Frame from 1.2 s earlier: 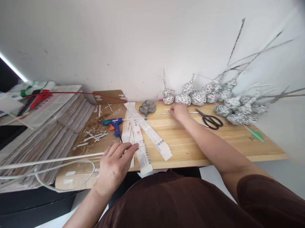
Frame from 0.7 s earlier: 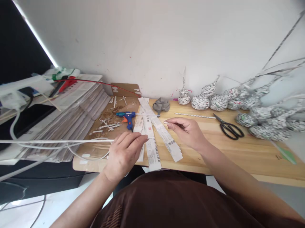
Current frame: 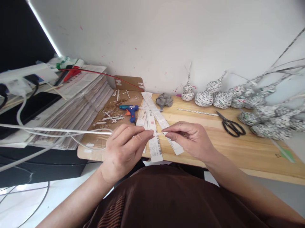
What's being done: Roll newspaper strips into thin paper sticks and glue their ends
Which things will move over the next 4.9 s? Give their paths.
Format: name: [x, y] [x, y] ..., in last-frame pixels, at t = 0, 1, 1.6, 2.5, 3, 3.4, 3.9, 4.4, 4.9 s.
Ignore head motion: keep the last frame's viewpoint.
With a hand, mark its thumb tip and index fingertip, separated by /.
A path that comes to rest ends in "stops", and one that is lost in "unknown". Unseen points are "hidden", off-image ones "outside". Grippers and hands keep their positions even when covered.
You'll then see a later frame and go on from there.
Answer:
long rolled paper stick: [67, 131] [57, 133] [60, 132] [60, 133] [56, 133] [53, 128] [48, 123] [51, 122] [53, 123]
short rolled paper stick: [181, 134] [175, 134] [178, 136] [170, 138] [167, 140] [175, 124] [177, 143] stops
left hand: [145, 139]/[152, 133] [144, 140]/[151, 134] [144, 140]/[151, 134] [144, 142]/[150, 137] [143, 142]/[149, 136] [146, 132]/[153, 126] [150, 122]/[157, 116] [151, 119]/[159, 114] [153, 121]/[157, 119]
right hand: [167, 136]/[163, 132] [161, 137]/[159, 135] [162, 136]/[159, 134] [155, 140]/[154, 138] [154, 141]/[153, 138] [158, 129]/[159, 127] [161, 118]/[161, 118] stops

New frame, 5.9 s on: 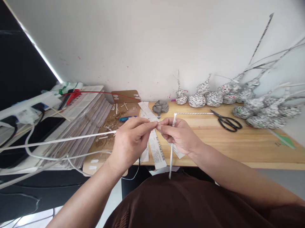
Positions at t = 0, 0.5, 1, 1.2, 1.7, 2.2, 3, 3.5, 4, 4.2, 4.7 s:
long rolled paper stick: [67, 139] [67, 145] [64, 149] [62, 148] [45, 150] [27, 154] [18, 157] [20, 156] [22, 151] [25, 156] [28, 168]
short rolled paper stick: [172, 146] [172, 148] [172, 149] [172, 148] [174, 152] [155, 147] [158, 162] [141, 143] [140, 145] [140, 146] [139, 149]
left hand: [150, 128]/[158, 124] [146, 131]/[158, 127] [145, 136]/[154, 131] [144, 140]/[153, 133] [136, 137]/[141, 134] [129, 139]/[135, 137] [123, 143]/[129, 141] [125, 145]/[132, 142] [127, 146]/[135, 145] [128, 146]/[136, 145] [130, 151]/[136, 148]
right hand: [157, 126]/[163, 128] [159, 127]/[160, 128] [153, 129]/[156, 133] [152, 130]/[155, 135] [150, 138]/[149, 139] [144, 142]/[141, 150] [141, 142]/[135, 153] [142, 142]/[137, 152] [141, 145]/[146, 157] [141, 146]/[146, 158] [140, 147]/[143, 158]

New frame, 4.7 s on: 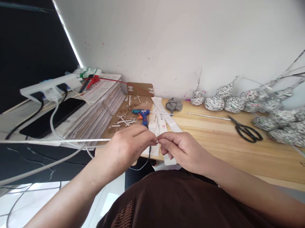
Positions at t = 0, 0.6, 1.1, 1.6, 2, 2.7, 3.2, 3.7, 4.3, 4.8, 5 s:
long rolled paper stick: [64, 141] [64, 144] [62, 145] [58, 148] [58, 149] [37, 116] [46, 103] [55, 100] [58, 100] stops
short rolled paper stick: [159, 142] [156, 145] [156, 146] [159, 140] [155, 136] [134, 149] [127, 127] [126, 128] [130, 133] [127, 139] [127, 138]
left hand: [151, 142]/[157, 141] [150, 146]/[150, 144] [146, 146]/[147, 145] [140, 144]/[142, 143] [140, 148]/[144, 146] [124, 146]/[129, 141] [128, 132]/[130, 132] [125, 136]/[128, 138] [128, 141]/[130, 139] stops
right hand: [161, 141]/[161, 152] [158, 144]/[156, 150] [158, 145]/[156, 151] [160, 140]/[158, 144] [154, 136]/[156, 140] [130, 108]/[132, 112] [121, 108]/[121, 112] [119, 134]/[123, 133] [123, 138]/[127, 138] [139, 118]/[147, 121] [139, 120]/[146, 123]

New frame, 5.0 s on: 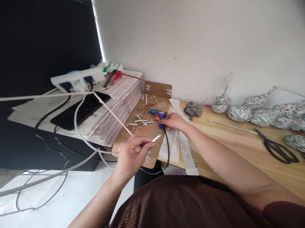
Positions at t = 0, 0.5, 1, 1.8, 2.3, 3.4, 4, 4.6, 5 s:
long rolled paper stick: [93, 93] [99, 96] [104, 96] [110, 96] [112, 95] [110, 93] [117, 93] [132, 94] [143, 96]
short rolled paper stick: [152, 141] [150, 141] [153, 141] [155, 143] [157, 145] [160, 140] [160, 149] [271, 136] [252, 157]
blue hot glue gun: [161, 115] [169, 109] [210, 133] [201, 143] [198, 141] [163, 117] stops
left hand: [153, 144]/[153, 143] [151, 144]/[153, 141] [153, 143]/[153, 139] [153, 146]/[154, 143] [155, 149]/[156, 145] [160, 142]/[162, 139] [169, 135]/[169, 133] [180, 136]/[185, 131] [186, 140]/[192, 138]
right hand: [159, 122]/[165, 126] [170, 120]/[172, 117] [203, 147]/[199, 149] [200, 160]/[196, 159] [202, 155]/[212, 167] [162, 116]/[163, 123] [173, 136]/[166, 127] [256, 117]/[246, 113] [214, 148]/[204, 143]

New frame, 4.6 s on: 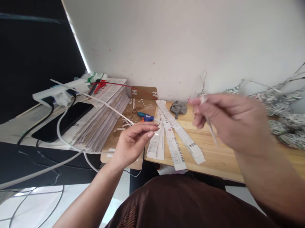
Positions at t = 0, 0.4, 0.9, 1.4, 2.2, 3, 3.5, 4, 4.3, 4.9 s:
long rolled paper stick: [100, 101] [112, 102] [112, 105] [111, 106] [107, 116] [108, 115] [107, 113] [103, 113] [100, 114] [100, 114]
short rolled paper stick: [209, 123] [213, 144] [212, 147] [211, 148] [209, 150] [208, 151] [204, 151] [182, 146] [180, 151] [187, 158]
left hand: [153, 134]/[158, 129] [160, 137]/[164, 134] [165, 141]/[170, 138] [165, 143]/[170, 140] [163, 143]/[169, 140] [165, 145]/[171, 143] [165, 145]/[169, 143] [160, 144]/[166, 141] [158, 143]/[162, 142] [157, 144]/[163, 139]
right hand: [199, 109]/[192, 107] [184, 141]/[176, 137] [182, 143]/[175, 139] [179, 144]/[173, 141] [177, 145]/[171, 144] [176, 146]/[171, 147] [173, 144]/[171, 148] [165, 142]/[167, 149] [166, 138]/[165, 148] [167, 146]/[166, 151]

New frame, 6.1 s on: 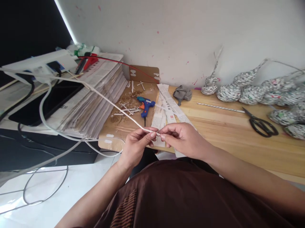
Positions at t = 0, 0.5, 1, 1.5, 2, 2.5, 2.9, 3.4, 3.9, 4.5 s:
long rolled paper stick: [85, 84] [89, 84] [88, 84] [87, 78] [83, 69] [80, 70] [76, 67] [80, 68] stops
short rolled paper stick: [164, 137] [160, 135] [168, 139] [170, 143] [169, 146] [171, 149] [169, 153] [161, 149] [160, 149] [158, 150]
blue hot glue gun: [147, 104] [147, 104] [147, 104] [147, 104] [144, 103] [145, 103] [151, 96] [170, 119] [167, 126] [165, 128]
left hand: [155, 135]/[156, 131] [153, 132]/[154, 131] [153, 132]/[155, 133] [149, 132]/[149, 131] [139, 129]/[139, 129] [136, 131]/[136, 129] [131, 130]/[132, 129] [133, 128]/[131, 128] stops
right hand: [162, 136]/[159, 139] [160, 137]/[158, 135] [160, 135]/[158, 136] [153, 127]/[155, 130] [139, 109]/[148, 115] [141, 110]/[148, 114] [150, 108]/[155, 99] [171, 124]/[170, 136] [168, 134]/[162, 136] [168, 134]/[164, 142]

